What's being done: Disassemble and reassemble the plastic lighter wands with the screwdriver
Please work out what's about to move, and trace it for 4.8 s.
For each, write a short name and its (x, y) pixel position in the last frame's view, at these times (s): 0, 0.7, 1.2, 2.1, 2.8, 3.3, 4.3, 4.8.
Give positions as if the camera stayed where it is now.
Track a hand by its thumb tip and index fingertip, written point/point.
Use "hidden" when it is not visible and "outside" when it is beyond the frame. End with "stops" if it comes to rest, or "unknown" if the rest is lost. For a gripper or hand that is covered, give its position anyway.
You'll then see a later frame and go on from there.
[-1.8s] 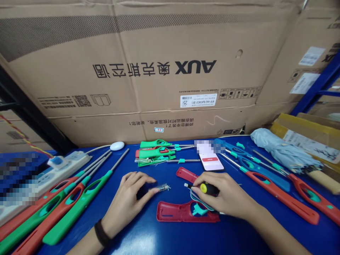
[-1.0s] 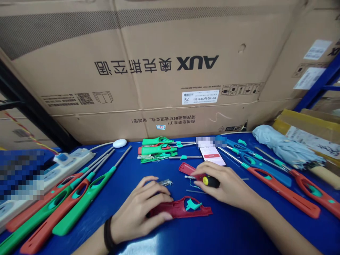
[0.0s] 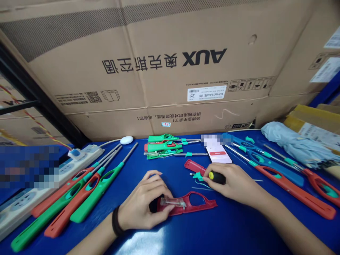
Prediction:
black and yellow screwdriver: (217, 178) (222, 169) (222, 169) (224, 165) (218, 172) (210, 179) (229, 173) (216, 175)
red lighter casing base half: (186, 203) (186, 206) (186, 204) (190, 214) (191, 213) (191, 209) (192, 213) (192, 213)
clear lighter fuel tank: (173, 203) (172, 199) (170, 208) (173, 209) (173, 214) (174, 209) (183, 215) (183, 215)
teal lighter trigger: (199, 176) (201, 165) (201, 165) (206, 164) (202, 163) (202, 163) (203, 163) (189, 174)
metal lighter nozzle with wired igniter: (232, 192) (232, 192) (232, 192) (232, 192) (232, 192) (232, 192) (232, 192) (268, 208)
left hand: (170, 205)/(175, 203) (171, 203)/(177, 199) (168, 216)/(175, 206) (173, 206)/(180, 202) (173, 210)/(179, 207) (172, 213)/(179, 203) (204, 164)/(208, 162) (193, 158)/(198, 163)
right hand: (206, 178)/(206, 180) (210, 168)/(209, 169) (210, 168)/(209, 170) (214, 164)/(211, 166) (206, 171)/(203, 170) (202, 180)/(201, 180) (220, 185)/(216, 182) (199, 180)/(196, 172)

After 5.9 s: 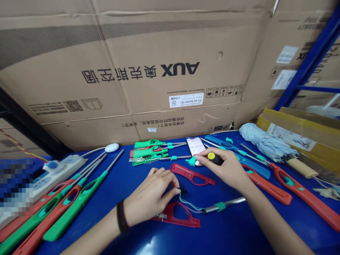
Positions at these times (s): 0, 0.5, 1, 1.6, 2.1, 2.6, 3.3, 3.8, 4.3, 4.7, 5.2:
black and yellow screwdriver: (216, 159) (211, 162) (207, 169) (201, 176) (208, 189) (208, 172) (195, 182) (200, 176) (195, 181) (196, 181) (198, 183)
red lighter casing base half: (172, 215) (173, 224) (169, 210) (169, 195) (166, 196) (167, 196) stops
clear lighter fuel tank: (158, 217) (158, 217) (158, 217) (158, 217) (158, 217) hidden hidden (152, 199) hidden hidden hidden
teal lighter trigger: (191, 161) (189, 167) (186, 176) (186, 192) (197, 216) (193, 188) (177, 193) (180, 182) (175, 192) (176, 191) (177, 186)
metal lighter nozzle with wired igniter: (220, 206) (226, 232) (220, 254) (216, 234) (197, 194) (199, 192) (197, 199) (201, 196) (197, 200) (198, 200) (204, 209)
left hand: (178, 190)/(177, 191) (179, 195)/(179, 200) (164, 211)/(168, 212) (164, 194)/(165, 194) (154, 184)/(154, 184) (158, 189)/(160, 187) (164, 193)/(166, 190) (163, 192)/(165, 190) (163, 192)/(165, 190) (163, 192)/(165, 191) (170, 202)/(171, 201)
right hand: (196, 158)/(196, 160) (193, 163)/(193, 165) (189, 171)/(190, 174) (188, 184)/(188, 186) (196, 206)/(192, 205) (194, 183)/(195, 185) (181, 188)/(181, 189) (183, 180)/(187, 182) (180, 186)/(183, 188) stops

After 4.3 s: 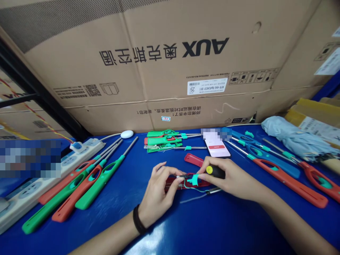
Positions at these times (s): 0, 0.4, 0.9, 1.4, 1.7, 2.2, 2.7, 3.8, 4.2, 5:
black and yellow screwdriver: (216, 171) (217, 171) (218, 174) (219, 173) (222, 174) (220, 178) (216, 180) (206, 181) (205, 179) (209, 177)
teal lighter trigger: (193, 180) (194, 179) (195, 174) (193, 173) (194, 174) (192, 176) (191, 180) stops
metal lighter nozzle with wired igniter: (218, 190) (219, 190) (226, 199) (225, 195) (221, 189) (216, 189) (216, 194) (230, 186) stops
left hand: (180, 178)/(182, 177) (181, 179)/(183, 178) (188, 189)/(189, 188) (183, 181)/(185, 180) (180, 177)/(180, 176) (179, 176)/(180, 176) (181, 179)/(182, 179) (183, 180)/(189, 174) (186, 190)/(185, 178) (188, 192)/(185, 183)
right hand: (199, 175)/(202, 177) (200, 175)/(202, 176) (201, 176)/(202, 177) (203, 176)/(201, 176) (204, 176)/(202, 177) (203, 179)/(202, 180) (199, 184)/(199, 181) (198, 182)/(187, 176) (198, 182)/(187, 176) (198, 181)/(192, 177)

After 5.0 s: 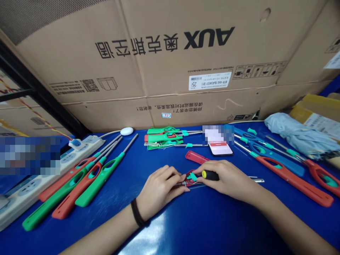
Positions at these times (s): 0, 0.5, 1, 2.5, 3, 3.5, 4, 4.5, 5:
black and yellow screwdriver: (210, 175) (213, 174) (213, 177) (213, 179) (212, 182) (211, 174) (211, 194) (217, 188) (222, 186)
left hand: (188, 190)/(186, 181) (189, 190)/(184, 180) (189, 190)/(188, 177) (189, 190)/(191, 177) (189, 190)/(191, 176) (189, 189)/(190, 177) (189, 189)/(187, 172) (188, 189)/(191, 179) (187, 190)/(192, 180)
right hand: (199, 179)/(193, 175) (203, 178)/(198, 177) (205, 179)/(197, 181) (210, 181)/(198, 182) (211, 184)/(198, 186) (202, 178)/(193, 175) (205, 192)/(189, 180) (208, 188)/(194, 178) (211, 183)/(208, 185)

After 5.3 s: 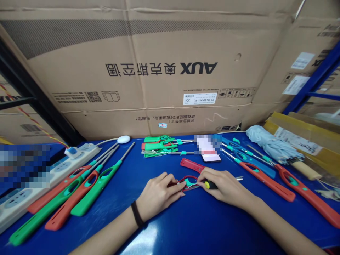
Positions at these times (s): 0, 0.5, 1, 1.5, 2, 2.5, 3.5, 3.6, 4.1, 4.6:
black and yellow screwdriver: (211, 186) (210, 187) (205, 175) (207, 192) (203, 189) (201, 190) (199, 188) (199, 188) (198, 186) (195, 187)
metal lighter nozzle with wired igniter: (221, 183) (220, 182) (220, 179) (219, 180) (218, 178) (218, 177) (218, 176) stops
left hand: (183, 194)/(186, 185) (183, 194)/(186, 185) (182, 194)/(189, 187) (184, 197)/(187, 181) (182, 195)/(185, 183) (182, 195)/(185, 185) (182, 195)/(184, 184) (182, 195)/(184, 185) (182, 195)/(184, 185) (182, 194)/(176, 192)
right hand: (203, 184)/(199, 186) (201, 185)/(198, 187) (199, 182)/(200, 183) (199, 192)/(195, 192) (194, 189)/(190, 190) (194, 189)/(191, 189) (195, 188)/(190, 187) stops

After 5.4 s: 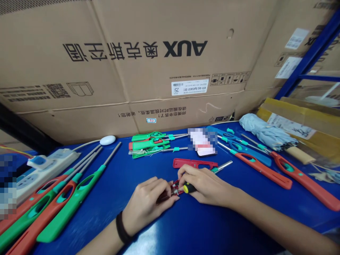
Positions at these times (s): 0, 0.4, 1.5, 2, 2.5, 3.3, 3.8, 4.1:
black and yellow screwdriver: (190, 188) (189, 189) (209, 190) (212, 190) (220, 186) (222, 179) stops
red lighter casing base half: (174, 190) (172, 190) (178, 186) (178, 185) (178, 186) (177, 184) stops
metal lighter nozzle with wired igniter: (215, 170) (214, 170) (216, 171) (216, 170) (217, 172) (223, 176) stops
left hand: (176, 196)/(167, 199) (176, 197)/(168, 200) (177, 197)/(182, 186) (176, 197)/(183, 189) (175, 196)/(181, 189) (173, 193)/(180, 187) stops
right hand: (191, 190)/(182, 188) (190, 189)/(182, 187) (200, 186)/(191, 187) (207, 186)/(195, 186) (206, 188)/(199, 177) (211, 180)/(209, 179) (208, 180)/(204, 179) (208, 180)/(205, 179)

